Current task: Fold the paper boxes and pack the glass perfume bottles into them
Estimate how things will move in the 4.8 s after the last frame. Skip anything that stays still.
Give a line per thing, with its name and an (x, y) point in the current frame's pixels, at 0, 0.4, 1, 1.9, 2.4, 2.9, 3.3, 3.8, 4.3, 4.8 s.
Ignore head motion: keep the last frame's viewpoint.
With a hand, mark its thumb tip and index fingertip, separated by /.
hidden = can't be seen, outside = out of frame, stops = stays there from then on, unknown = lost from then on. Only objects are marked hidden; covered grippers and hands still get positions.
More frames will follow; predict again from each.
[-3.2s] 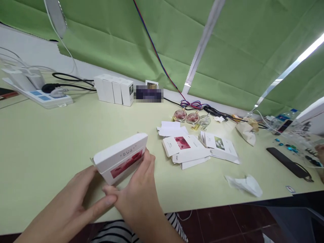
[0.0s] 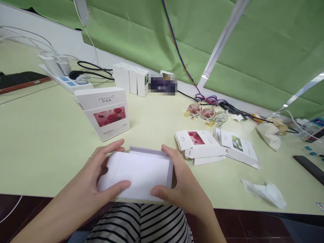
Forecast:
white perfume box with red flower picture: (106, 115) (106, 115) (106, 115) (106, 115) (106, 115) (108, 114) (111, 131) (127, 132) (132, 139) (119, 141)
plain white paper box insert: (138, 175) (147, 162) (144, 170) (144, 168) (142, 170) (139, 169) (148, 181) stops
left hand: (132, 174)/(122, 144) (124, 180)/(135, 179) (123, 180)/(110, 182) (126, 184)/(120, 191) (125, 186)/(118, 191) (100, 105)/(85, 74) (87, 100)/(83, 120) (113, 104)/(131, 95) (128, 142)/(115, 98) (118, 169)/(98, 118)
right hand: (148, 191)/(161, 147) (163, 194)/(166, 162) (161, 192)/(164, 155) (153, 200)/(154, 150) (152, 201)/(149, 150) (153, 196)/(153, 167) (168, 204)/(161, 179) (170, 209)/(162, 180) (170, 205)/(162, 180) (170, 206)/(162, 179)

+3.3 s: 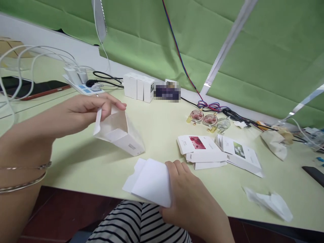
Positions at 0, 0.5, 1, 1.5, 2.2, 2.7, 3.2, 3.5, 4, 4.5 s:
white perfume box with red flower picture: (119, 132) (134, 133) (137, 141) (126, 142) (128, 143) (137, 144) (145, 147) (148, 161) (144, 159) (142, 159)
plain white paper box insert: (150, 182) (150, 182) (151, 182) (150, 182) (151, 186) (156, 189) (258, 107) (129, 105) (133, 116) (150, 119)
left hand: (102, 105)/(98, 122) (123, 109)/(138, 101) (134, 143)/(125, 104) (124, 167)/(109, 121) (107, 159)/(127, 114) (137, 159)/(130, 113) (146, 166)/(138, 122) (147, 167)/(145, 129) (149, 168)/(144, 131) (150, 171)/(135, 118)
right hand: (168, 203)/(163, 179) (170, 208)/(163, 181) (170, 205)/(163, 181) (170, 205)/(163, 180) (172, 206)/(163, 182) (177, 208)/(165, 183) (178, 178)/(176, 109) (106, 162)/(125, 95) (132, 165)/(136, 107) (135, 167)/(138, 101)

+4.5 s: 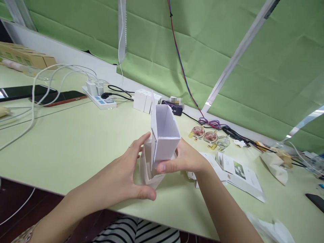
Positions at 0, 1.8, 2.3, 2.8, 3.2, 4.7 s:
white perfume box with red flower picture: (149, 171) hidden hidden (156, 170) (141, 146) (118, 129)
plain white paper box insert: (164, 135) (160, 143) (165, 148) (150, 144) (140, 142) (114, 122)
left hand: (158, 183)/(147, 132) (158, 165)/(157, 117) (159, 174)/(161, 125) unknown

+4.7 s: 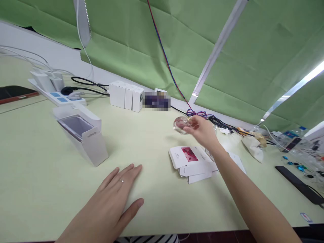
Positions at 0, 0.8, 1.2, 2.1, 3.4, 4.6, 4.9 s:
round pink glass perfume bottle: (182, 125) (151, 178) (149, 178) (150, 179) stops
small gold spray nozzle: hidden (185, 132) (171, 139) (157, 171) (155, 172) (160, 169) (160, 169)
left hand: (141, 197)/(143, 169) (142, 184)/(146, 171) (141, 184)/(147, 171) (144, 186)/(148, 172) (143, 184)/(147, 171) stops
right hand: (183, 128)/(185, 126) (181, 125)/(182, 123) (172, 141)/(169, 140) (158, 173)/(156, 173) (162, 173)/(156, 179) (183, 128)/(179, 124) (176, 129)/(177, 127)

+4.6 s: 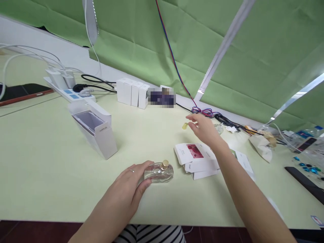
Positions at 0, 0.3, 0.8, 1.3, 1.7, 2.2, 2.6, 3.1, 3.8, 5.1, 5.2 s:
white perfume box with red flower picture: (96, 130) (96, 130) (96, 130) (96, 130) (98, 131) (137, 159) (141, 162) (145, 159) (145, 156) (148, 156) (150, 155)
plain white paper box insert: (87, 121) (87, 121) (87, 121) (87, 121) (96, 122) (136, 150) (138, 155) (144, 155) (145, 154) (150, 149) (150, 149)
round pink glass perfume bottle: (158, 173) (158, 172) (158, 173) (156, 174) (157, 176) (148, 141) (140, 149) (143, 149) (142, 149) hidden hidden
gold perfume cap: (185, 126) (182, 128) (162, 164) (163, 169) (164, 167) (190, 149) (148, 143) (147, 146) (144, 148) (150, 148) (150, 149)
left hand: (148, 177)/(153, 165) (147, 176)/(154, 165) (148, 176)/(153, 165) (137, 174)/(136, 157) (98, 133)/(59, 108) (144, 171)/(110, 139) (146, 168)/(118, 133) (148, 167)/(124, 128) (145, 166)/(134, 131) (147, 167)/(117, 132) (141, 164)/(118, 132)
right hand: (188, 125)/(185, 120) (181, 125)/(182, 123) (171, 167)/(158, 158) (162, 179)/(155, 156) (164, 179)/(160, 156) (157, 154)/(195, 132) (139, 160)/(144, 126) (148, 164)/(143, 134) (147, 164)/(141, 139) (155, 161)/(155, 131) (164, 164)/(171, 137)

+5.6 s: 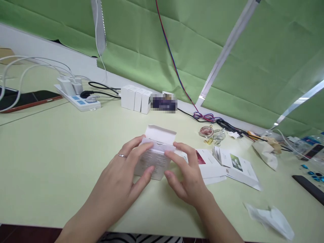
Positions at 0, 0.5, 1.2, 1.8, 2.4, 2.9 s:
white perfume box with red flower picture: (156, 157) (156, 162) stops
plain white paper box insert: (157, 147) (158, 158) (157, 155) hidden hidden hidden
left hand: (149, 163)/(152, 146) (151, 153)/(145, 153) (146, 164)/(150, 158) (144, 166)/(136, 142) (140, 159)/(127, 135) (140, 163)/(126, 134)
right hand: (169, 169)/(165, 152) (175, 167)/(166, 159) (167, 166)/(168, 157) (177, 168)/(183, 151) (175, 160)/(168, 159) (175, 161)/(164, 161)

